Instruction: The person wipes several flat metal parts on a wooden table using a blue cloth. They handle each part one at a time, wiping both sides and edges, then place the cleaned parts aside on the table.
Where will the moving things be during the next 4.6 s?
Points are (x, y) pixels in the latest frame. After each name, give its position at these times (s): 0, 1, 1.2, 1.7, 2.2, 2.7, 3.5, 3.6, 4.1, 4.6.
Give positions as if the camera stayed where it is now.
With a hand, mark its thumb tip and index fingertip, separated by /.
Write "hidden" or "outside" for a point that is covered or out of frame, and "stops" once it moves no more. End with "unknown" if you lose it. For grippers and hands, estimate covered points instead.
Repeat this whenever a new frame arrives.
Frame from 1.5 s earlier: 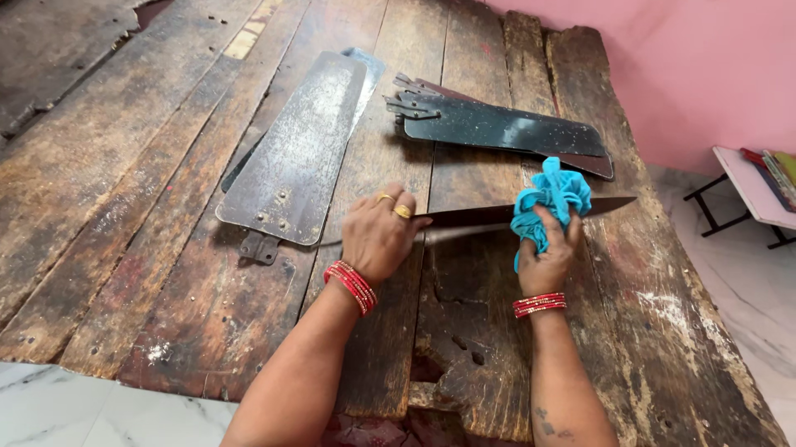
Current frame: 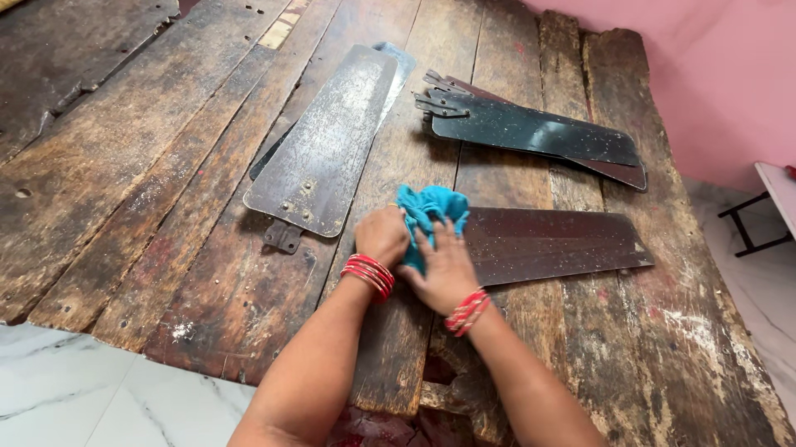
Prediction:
blue cloth: (432, 215) (449, 208) (546, 215) (454, 219) (522, 212) (550, 216) (542, 216) (533, 215) (611, 231) (530, 215)
dark brown metal fan blade: (516, 245) (520, 244) (521, 247) (506, 245) (531, 243) (527, 244) (526, 239) (521, 239) (516, 243) (480, 249)
left hand: (405, 212)/(397, 224) (418, 204)/(396, 217) (422, 206)/(395, 212) (404, 201)/(389, 192) (423, 208)/(409, 200) (473, 300)/(465, 214) (512, 292)/(481, 220) (509, 287)/(493, 213) (499, 288)/(482, 219) (457, 303)/(440, 221)
right hand: (401, 267)/(417, 226) (431, 254)/(443, 217) (516, 230)/(539, 207) (439, 263)/(447, 228) (489, 237)/(510, 210) (519, 234)/(538, 209) (498, 243)/(527, 213) (493, 246)/(519, 214) (568, 243)/(592, 224) (508, 245)/(520, 217)

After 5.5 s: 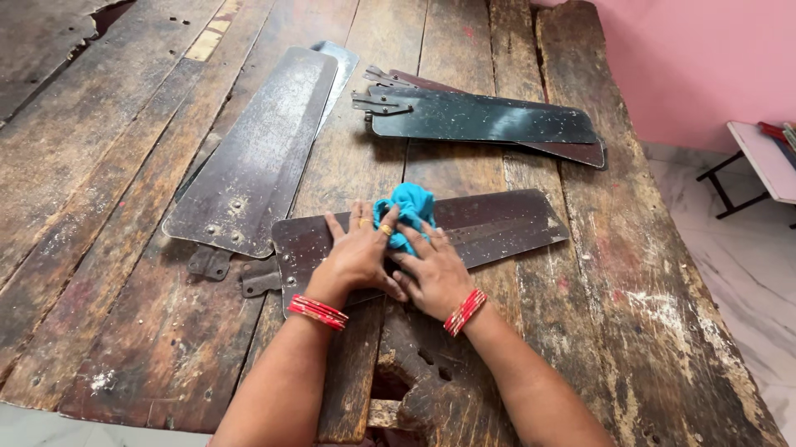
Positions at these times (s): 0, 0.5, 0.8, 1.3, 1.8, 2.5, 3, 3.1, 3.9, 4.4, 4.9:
blue cloth: (405, 210) (563, 202) (531, 190) (440, 204) (576, 215) (493, 203) (572, 195) (511, 190) (579, 215) (419, 218) (575, 222)
left hand: (401, 302)/(393, 203) (402, 299)/(408, 202) (404, 304)/(403, 208) (418, 300)/(409, 211) (419, 301)/(414, 211) (420, 300)/(405, 211) (419, 298)/(402, 207) (418, 297)/(401, 204) (419, 298)/(400, 207) (415, 293)/(404, 207) (409, 296)/(416, 205)
right hand: (393, 272)/(388, 248) (543, 228)/(541, 215) (528, 228)/(523, 203) (432, 245)/(427, 226) (558, 232)/(565, 212) (476, 228)/(486, 194) (558, 220)/(564, 191) (495, 217)/(489, 192) (580, 241)/(587, 215) (411, 270)/(412, 240) (579, 254)/(585, 229)

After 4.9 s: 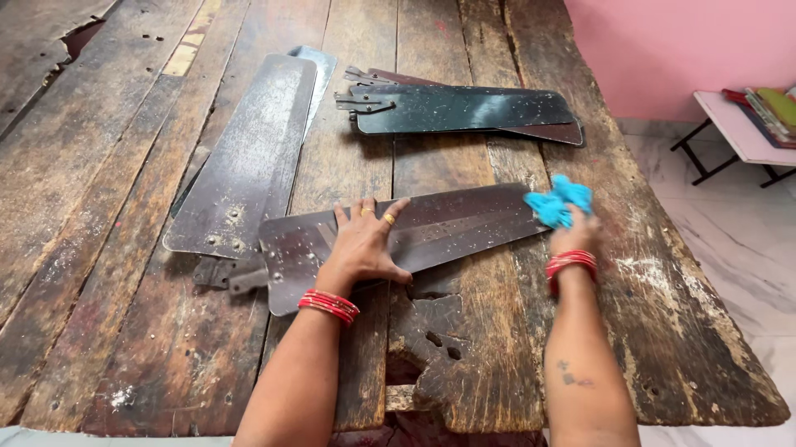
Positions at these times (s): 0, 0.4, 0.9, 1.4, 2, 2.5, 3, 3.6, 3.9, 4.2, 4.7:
blue cloth: (558, 201) (517, 191) (533, 189) (545, 188) (580, 246) (582, 242) (436, 209) (561, 204) (512, 188) (398, 218) (392, 218)
dark brown metal fan blade: (403, 236) (412, 176) (389, 189) (381, 217) (401, 239) (410, 241) (414, 242) (398, 234) (335, 170) (247, 175) (221, 196)
left hand: (407, 284)/(407, 196) (404, 249)/(379, 153) (395, 244)/(372, 158) (397, 263)/(382, 185) (413, 282)/(402, 205) (423, 287)/(412, 210) (425, 288)/(420, 196) (413, 276)/(408, 186) (370, 219)/(315, 147) (300, 198)/(239, 167) (298, 179)/(272, 160)
right hand: (565, 231)/(568, 206) (513, 203)/(517, 176) (425, 192)/(430, 175) (528, 211)/(535, 191) (598, 282)/(590, 247) (594, 269)/(583, 241) (415, 265)/(413, 238) (553, 224)/(562, 201) (517, 206)/(518, 180) (421, 237)/(400, 222) (406, 242)/(386, 221)

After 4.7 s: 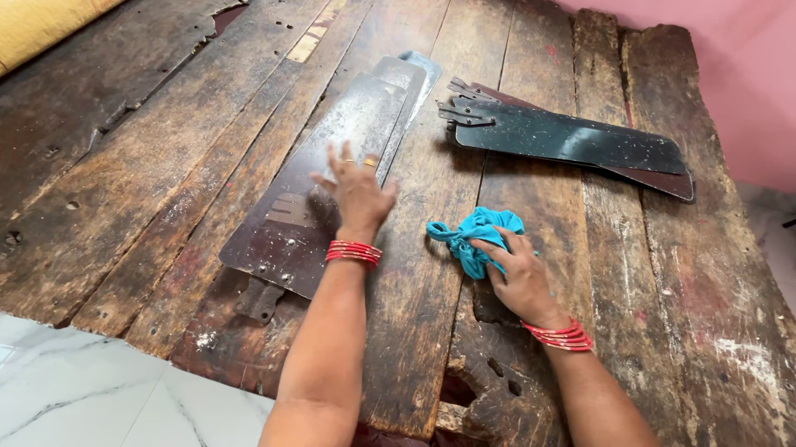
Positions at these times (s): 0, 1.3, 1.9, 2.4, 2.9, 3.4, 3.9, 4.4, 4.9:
blue cloth: (480, 238) (498, 238) (501, 238) (500, 242) (536, 246) (448, 251) (514, 223) (579, 209) (502, 219)
dark green metal fan blade: (565, 138) (570, 145) (575, 146) (568, 168) (566, 219) (554, 246) (552, 243) (569, 270) (579, 287)
left hand: (396, 181)/(377, 159) (469, 138)/(468, 142) (464, 137)/(462, 142) (462, 190)/(455, 190) (435, 251)/(433, 220) (413, 241)/(422, 243) (406, 229)/(416, 240) (427, 243)/(426, 242) (431, 247)/(430, 246)
right hand: (489, 265)/(474, 240) (494, 267)/(479, 241) (496, 267)/(481, 241) (507, 262)/(494, 242) (565, 263)/(551, 247) (440, 302)/(429, 268) (529, 249)/(528, 232) (570, 233)/(598, 215) (503, 245)/(505, 233)

